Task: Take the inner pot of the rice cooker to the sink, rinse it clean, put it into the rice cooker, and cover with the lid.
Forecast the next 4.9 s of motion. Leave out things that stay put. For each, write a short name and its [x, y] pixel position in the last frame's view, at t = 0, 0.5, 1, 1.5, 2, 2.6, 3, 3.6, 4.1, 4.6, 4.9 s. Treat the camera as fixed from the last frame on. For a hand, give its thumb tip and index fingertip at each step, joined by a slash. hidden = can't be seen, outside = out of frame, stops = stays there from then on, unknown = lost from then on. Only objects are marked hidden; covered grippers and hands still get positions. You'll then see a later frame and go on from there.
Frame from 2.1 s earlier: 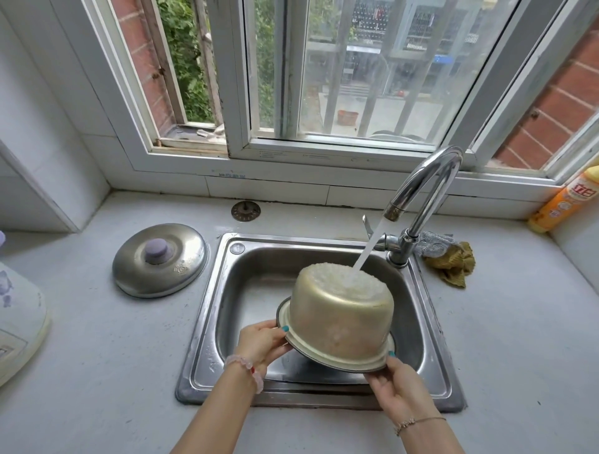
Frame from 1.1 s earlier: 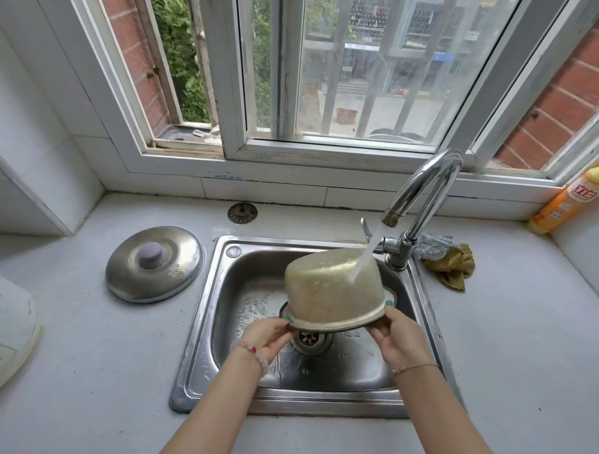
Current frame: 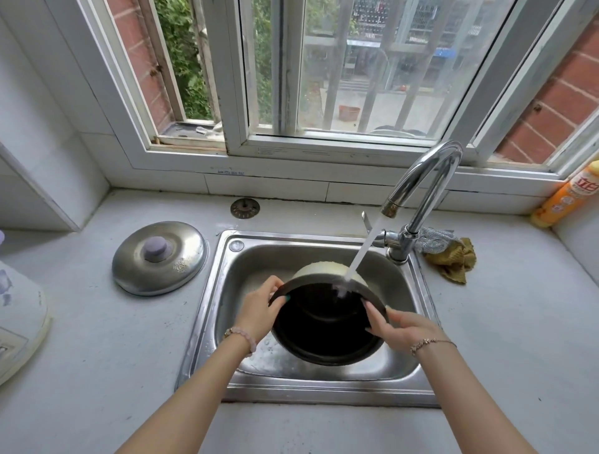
metal inner pot with black lining: [328, 315] [327, 310] [321, 317] [317, 317] [317, 317] [316, 316] [313, 318] [332, 300] [349, 305] [330, 326] [299, 315]
left hand: [288, 296]/[287, 296] [283, 285]/[280, 289] [278, 306]/[279, 303] [274, 321]/[275, 303] [276, 320]/[273, 303] [273, 327]/[274, 309] [271, 326]/[271, 315] [293, 287]/[286, 279] [299, 324]/[299, 319] [278, 313]/[275, 313] [272, 281]/[266, 274]
right hand: [383, 299]/[367, 314] [390, 296]/[379, 289] [389, 263]/[382, 256] [362, 229]/[367, 219] [377, 227]/[375, 217] [368, 277]/[372, 260] [354, 323]/[353, 324] [378, 310]/[375, 313] [382, 273]/[388, 288] [374, 301]/[386, 310] [344, 337]/[346, 343]

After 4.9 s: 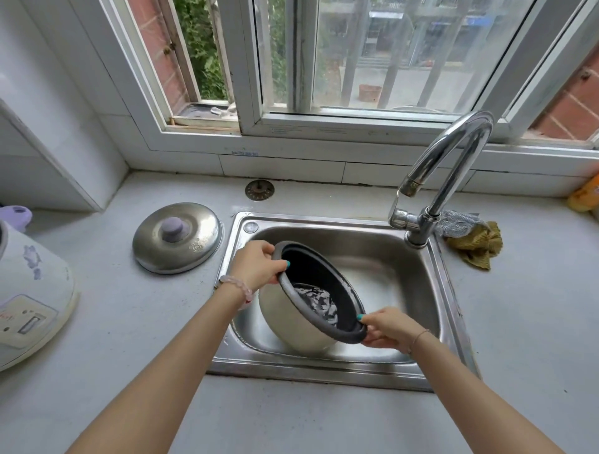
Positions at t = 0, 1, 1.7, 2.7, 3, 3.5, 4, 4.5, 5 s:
metal inner pot with black lining: [313, 297] [334, 261] [325, 226] [315, 240] [321, 256] [310, 267] [178, 284] outside outside
left hand: [285, 263]/[279, 255] [289, 289]/[280, 276] [259, 258]/[252, 257] [252, 271]/[241, 270] [263, 272]/[252, 260] [238, 279]/[242, 269] [57, 330]/[68, 312] outside outside
right hand: [358, 321]/[360, 327] [384, 263]/[389, 256] [380, 255]/[396, 263] [375, 266]/[387, 265] [377, 257]/[377, 249] [365, 254]/[365, 242] [256, 246]/[245, 238] outside outside

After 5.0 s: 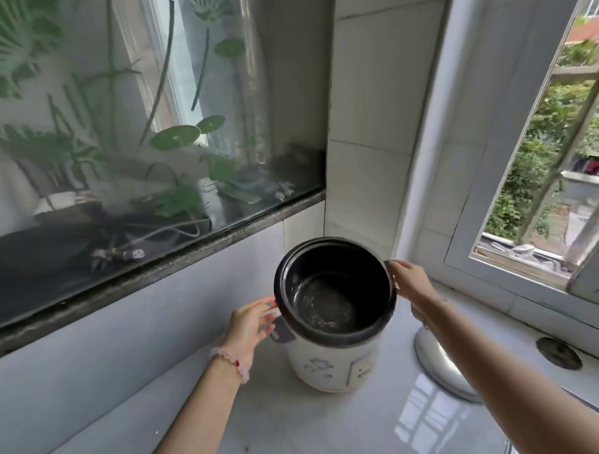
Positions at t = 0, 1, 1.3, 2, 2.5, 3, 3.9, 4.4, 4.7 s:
metal inner pot with black lining: [334, 291] [340, 312] stops
steel lid with purple knob: [447, 360] [447, 360] [447, 360] [461, 358] [433, 273] [336, 289] [332, 298] stops
left hand: [269, 306]/[278, 298] [280, 334]/[284, 326] [284, 334]/[285, 329] [283, 330]/[277, 324] [281, 331]/[277, 325] [273, 339]/[274, 330] stops
right hand: [387, 270]/[384, 280] [438, 318]/[425, 310] [464, 362]/[454, 346] [469, 348]/[454, 336] [451, 268]/[436, 253] [349, 272]/[326, 265] [339, 286]/[321, 278] [393, 267]/[389, 261] [390, 283]/[381, 287]

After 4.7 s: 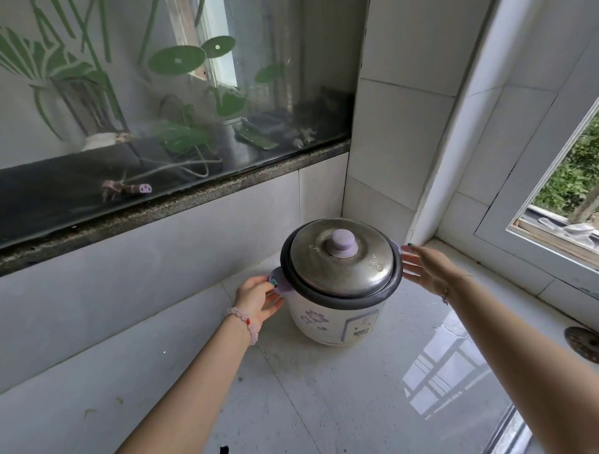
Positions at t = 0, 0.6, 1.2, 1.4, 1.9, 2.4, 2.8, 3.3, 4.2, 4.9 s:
metal inner pot with black lining: [341, 273] [341, 272] [376, 279] [418, 292] outside outside hidden hidden hidden hidden
steel lid with purple knob: [342, 256] [342, 256] [376, 255] [414, 257] [549, 376] outside hidden hidden hidden hidden
white rice cooker body with purple handles: [336, 314] [335, 314] [361, 326] [394, 346] outside outside outside hidden hidden hidden
left hand: [275, 288]/[277, 279] [277, 291]/[277, 281] [283, 264]/[294, 256] [307, 253]/[316, 249] [392, 331]/[411, 333] [530, 390]/[557, 419] outside unknown
right hand: [405, 247]/[394, 250] [390, 253]/[390, 251] [460, 266]/[450, 268] [525, 282]/[515, 290] outside outside unknown

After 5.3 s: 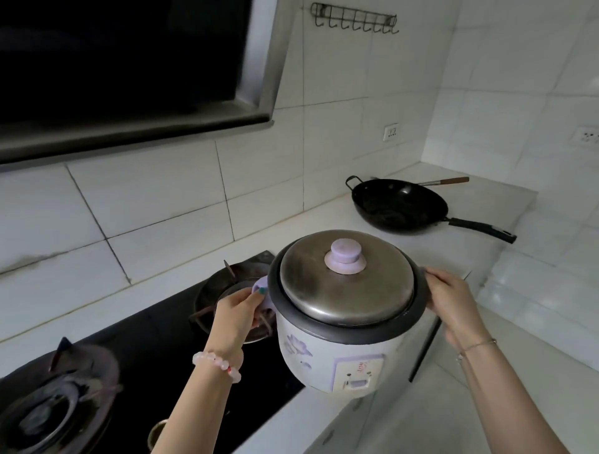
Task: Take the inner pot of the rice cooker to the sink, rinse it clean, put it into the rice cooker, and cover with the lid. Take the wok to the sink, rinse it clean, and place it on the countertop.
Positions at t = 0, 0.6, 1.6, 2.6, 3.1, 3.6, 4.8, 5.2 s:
metal inner pot with black lining: [347, 298] [350, 225] [333, 220] [335, 214] stops
steel lid with purple knob: [346, 274] [350, 210] [331, 208] stops
white rice cooker body with purple handles: [337, 359] [351, 267] [335, 257] [334, 246] stops
left hand: [262, 289]/[270, 301] [297, 241]/[304, 239] [291, 234]/[298, 232] [297, 227]/[291, 226] [370, 208]/[356, 194] [445, 220]/[429, 209] [478, 224]/[456, 231] [477, 223]/[486, 230]
right hand: [421, 272]/[408, 266] [380, 200]/[375, 198] [359, 201]/[354, 201] [382, 199]/[376, 194] [429, 196]/[432, 177] [493, 215]/[494, 200] [473, 212]/[463, 211] [447, 221]/[449, 225]

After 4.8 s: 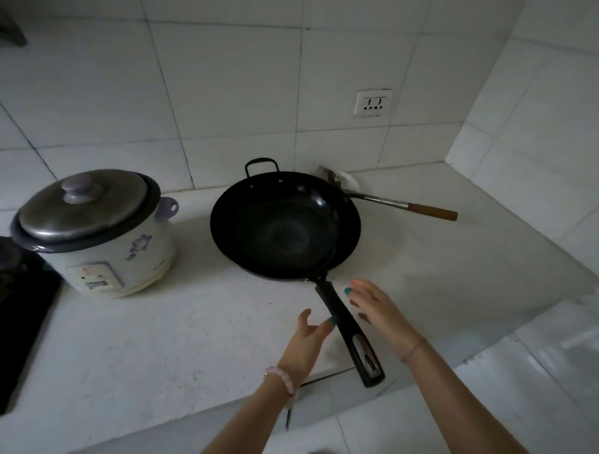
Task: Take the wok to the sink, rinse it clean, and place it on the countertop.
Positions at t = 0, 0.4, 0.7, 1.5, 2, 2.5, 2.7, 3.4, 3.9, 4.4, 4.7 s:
black wok with long handle: [285, 226] [285, 226] [294, 225] [297, 220] [277, 181] [67, 296] outside hidden hidden hidden hidden
left hand: [336, 316]/[316, 305] [350, 310]/[362, 329] [337, 298]/[355, 313] [343, 289]/[361, 309] [336, 294]/[358, 330] outside unknown
right hand: [345, 290]/[344, 277] [311, 284]/[306, 292] [298, 286]/[301, 289] [304, 283]/[335, 279] [283, 279]/[315, 279] outside unknown

